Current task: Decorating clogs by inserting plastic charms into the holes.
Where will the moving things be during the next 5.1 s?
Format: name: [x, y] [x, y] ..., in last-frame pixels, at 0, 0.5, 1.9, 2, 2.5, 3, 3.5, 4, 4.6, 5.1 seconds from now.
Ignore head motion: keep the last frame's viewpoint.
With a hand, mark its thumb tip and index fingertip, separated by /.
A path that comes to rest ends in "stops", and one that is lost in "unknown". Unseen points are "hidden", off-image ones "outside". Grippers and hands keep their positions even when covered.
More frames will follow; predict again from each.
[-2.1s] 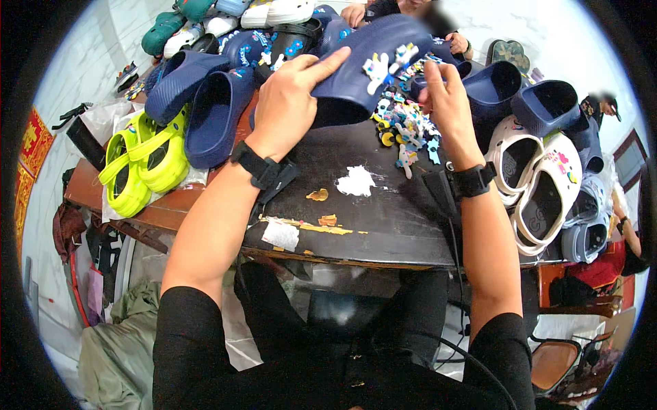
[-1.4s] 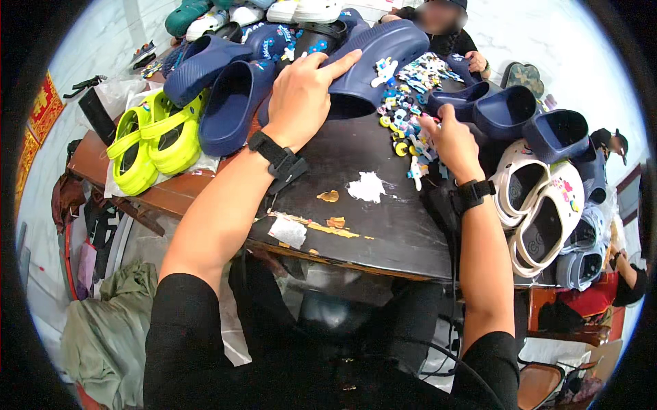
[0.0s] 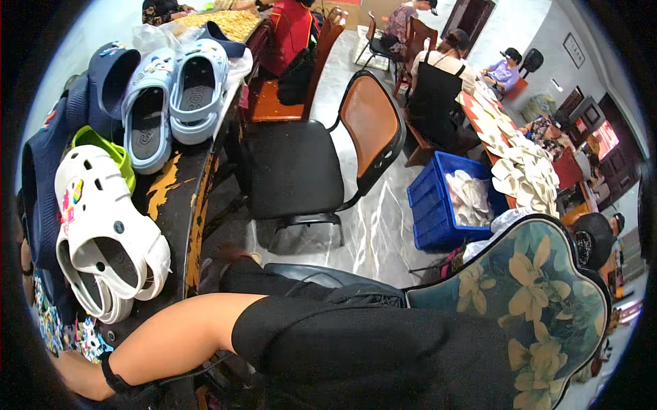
white, blue and yellow figure charm: hidden hidden hidden hidden [70, 342] [60, 337] [81, 352] hidden hidden hidden

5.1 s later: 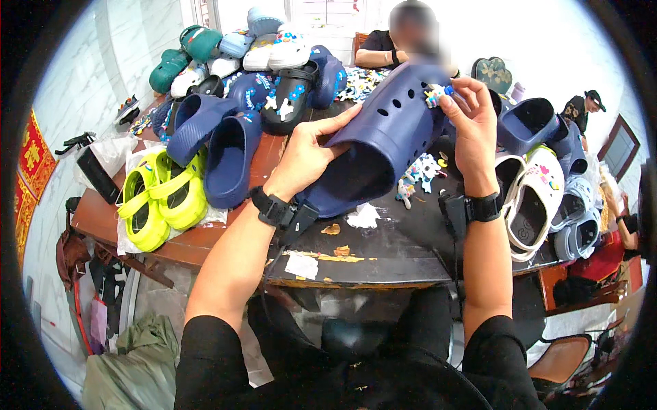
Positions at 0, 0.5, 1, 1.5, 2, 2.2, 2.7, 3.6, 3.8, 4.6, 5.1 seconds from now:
navy blue clog: [378, 141] [379, 143] [331, 132] [330, 135] [333, 125] [337, 126] [360, 138] [361, 144] [360, 143] [355, 127] [332, 137]
white, blue and yellow figure charm: [437, 94] [433, 105] [404, 87] [377, 71] [351, 59] [360, 59] [397, 75] [399, 82] [399, 80] [387, 59] hidden
red number 6 charm: hidden hidden hidden hidden hidden [426, 126] [425, 109] [405, 120] [406, 120] [398, 101] [368, 92]
left hand: [346, 152]/[358, 108] [335, 153]/[358, 113] [311, 123]/[307, 88] [309, 130]/[305, 97] [314, 130]/[306, 99] [318, 131]/[314, 102] [339, 140]/[341, 113] [342, 143]/[344, 117] [342, 141]/[344, 116] [331, 133]/[330, 101] [311, 130]/[310, 100]
right hand: [441, 98]/[453, 81] [438, 107]/[450, 82] [428, 124]/[428, 117] [440, 146]/[437, 144] [445, 150]/[445, 149] [429, 127]/[433, 124] [428, 115]/[430, 109] [409, 128]/[414, 122] [410, 127]/[413, 122] [430, 122]/[420, 102] [451, 127]/[448, 121]

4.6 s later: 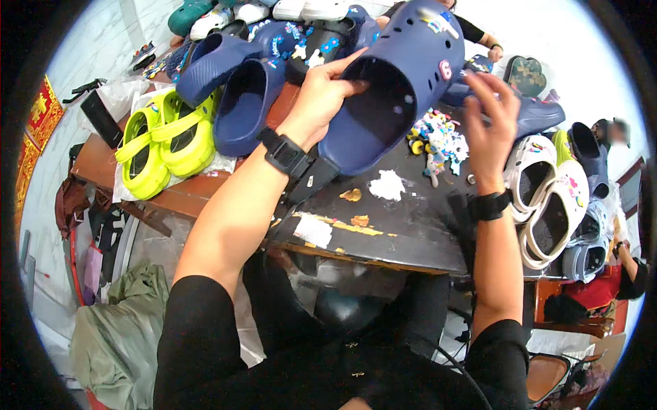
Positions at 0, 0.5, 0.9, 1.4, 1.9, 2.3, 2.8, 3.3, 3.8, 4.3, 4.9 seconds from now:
navy blue clog: [392, 87] [363, 93] [365, 83] [372, 85] [358, 86] [356, 70] [362, 68] [395, 96] [401, 104] [404, 107] [393, 97]
white, blue and yellow figure charm: [439, 24] hidden hidden hidden hidden [391, 8] [399, 11] hidden hidden hidden [450, 50]
red number 6 charm: [445, 70] [411, 54] [409, 53] [418, 56] [406, 50] [400, 50] [408, 55] hidden hidden hidden hidden
round yellow charm: hidden hidden hidden hidden hidden hidden hidden [460, 59] [451, 65] [451, 69] [435, 52]
left hand: [365, 88]/[368, 55] [342, 82]/[345, 51] [341, 79]/[340, 47] [346, 80]/[344, 45] [336, 77]/[338, 42] [336, 74]/[332, 39] [343, 79]/[340, 42] [367, 101]/[380, 61] [362, 105]/[384, 66] [366, 105]/[389, 68] [362, 97]/[376, 59]
right hand: [475, 99]/[470, 76] [489, 112]/[487, 104] [468, 118]/[467, 113] [475, 100]/[475, 99] [432, 127]/[428, 118] [413, 124]/[408, 124] [434, 87]/[437, 83] [459, 72]/[467, 60] [453, 74]/[459, 60] [456, 74]/[458, 65] [473, 79]/[461, 46]

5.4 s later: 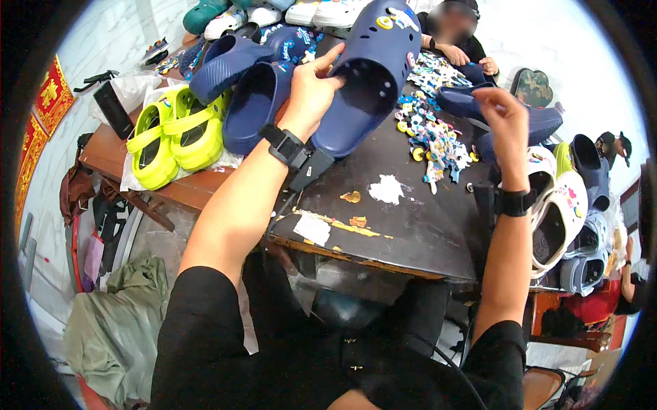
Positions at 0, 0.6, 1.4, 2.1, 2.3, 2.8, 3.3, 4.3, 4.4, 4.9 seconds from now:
navy blue clog: [370, 77] [380, 79] [382, 78] [396, 99] [395, 98] [393, 95] [379, 79] [367, 84] [373, 81] [377, 74]
white, blue and yellow figure charm: [402, 18] [424, 29] [410, 13] [428, 32] [427, 32] [416, 22] [405, 8] [408, 24] [413, 19] [418, 22]
red number 6 charm: [411, 59] [424, 72] [425, 54] [443, 70] [442, 72] [438, 65] [421, 50] [411, 61] [418, 59] [421, 66]
round yellow charm: [384, 22] [405, 31] [387, 19] [407, 35] [406, 35] [400, 27] [380, 16] [386, 24] [392, 21] [401, 28]
small teal charm: hidden hidden [452, 82] [433, 80] [431, 82] [422, 78] [411, 70] [405, 80] [412, 78] hidden
left hand: [344, 83]/[344, 47] [355, 85]/[358, 48] [358, 89]/[358, 55] [373, 101]/[381, 83] [371, 104]/[381, 74] [370, 98]/[376, 82] [355, 88]/[361, 70] [344, 84]/[345, 47] [349, 81]/[351, 42] [354, 85]/[354, 44]
right hand: [483, 101]/[476, 95] [427, 125]/[427, 121] [456, 87]/[454, 79] [444, 92]/[444, 83] [441, 92]/[443, 83] [436, 101]/[431, 80] [455, 95]/[444, 67] [458, 158]/[464, 151] [462, 179]/[470, 167] [464, 156]/[459, 147]

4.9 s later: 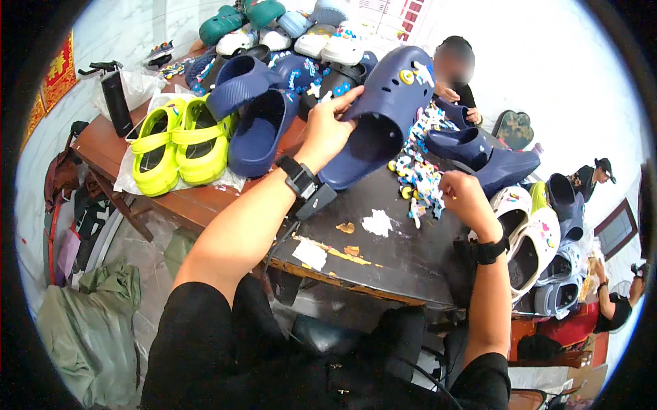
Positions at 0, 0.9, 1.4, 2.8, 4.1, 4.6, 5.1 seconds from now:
navy blue clog: [380, 117] [402, 140] [409, 143] [376, 102] [517, 169] [506, 170] [527, 172]
white, blue and yellow figure charm: [423, 73] [446, 116] [457, 142] [389, 29] hidden hidden hidden
red number 6 charm: [419, 114] hidden hidden [413, 69] hidden hidden hidden
round yellow charm: [407, 77] [430, 118] [442, 143] [371, 42] hidden hidden hidden
left hand: [358, 124]/[363, 86] [364, 145]/[392, 122] [367, 150]/[396, 126] [362, 117]/[360, 99] [377, 150]/[383, 148] [378, 156]/[385, 150] [372, 136]/[382, 133]
right hand: [448, 195]/[444, 188] [421, 143]/[425, 140] [420, 147]/[479, 124] [378, 179]/[406, 135] [524, 168]/[538, 186] [521, 169]/[543, 174] [475, 146]/[485, 123]

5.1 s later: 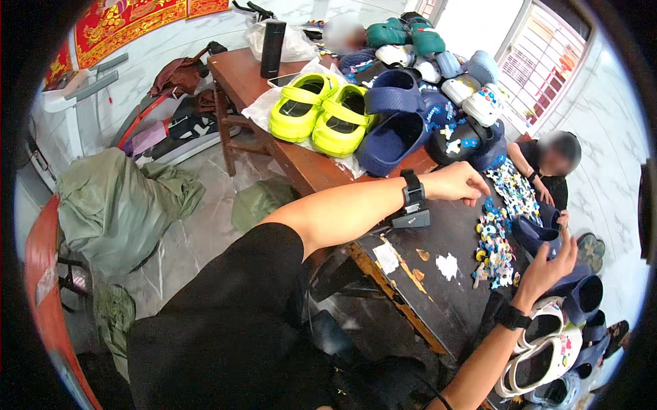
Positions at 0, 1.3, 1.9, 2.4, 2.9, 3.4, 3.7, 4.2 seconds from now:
navy blue clog: [394, 94] [416, 85] [500, 143] [433, 41] [407, 65] [427, 91] stops
left hand: [478, 195]/[487, 196] [400, 121]/[395, 103] [442, 194]/[445, 182] [408, 86]/[400, 70] [395, 100]/[387, 87] [426, 118]/[417, 101] [403, 107]/[405, 87] [401, 98]/[408, 82]
right hand: [551, 245]/[567, 228] [495, 235]/[505, 221] [492, 221]/[521, 204] [488, 226]/[515, 204] [485, 231]/[509, 206] [485, 235]/[507, 207] [476, 234]/[496, 208] [476, 236]/[494, 212]

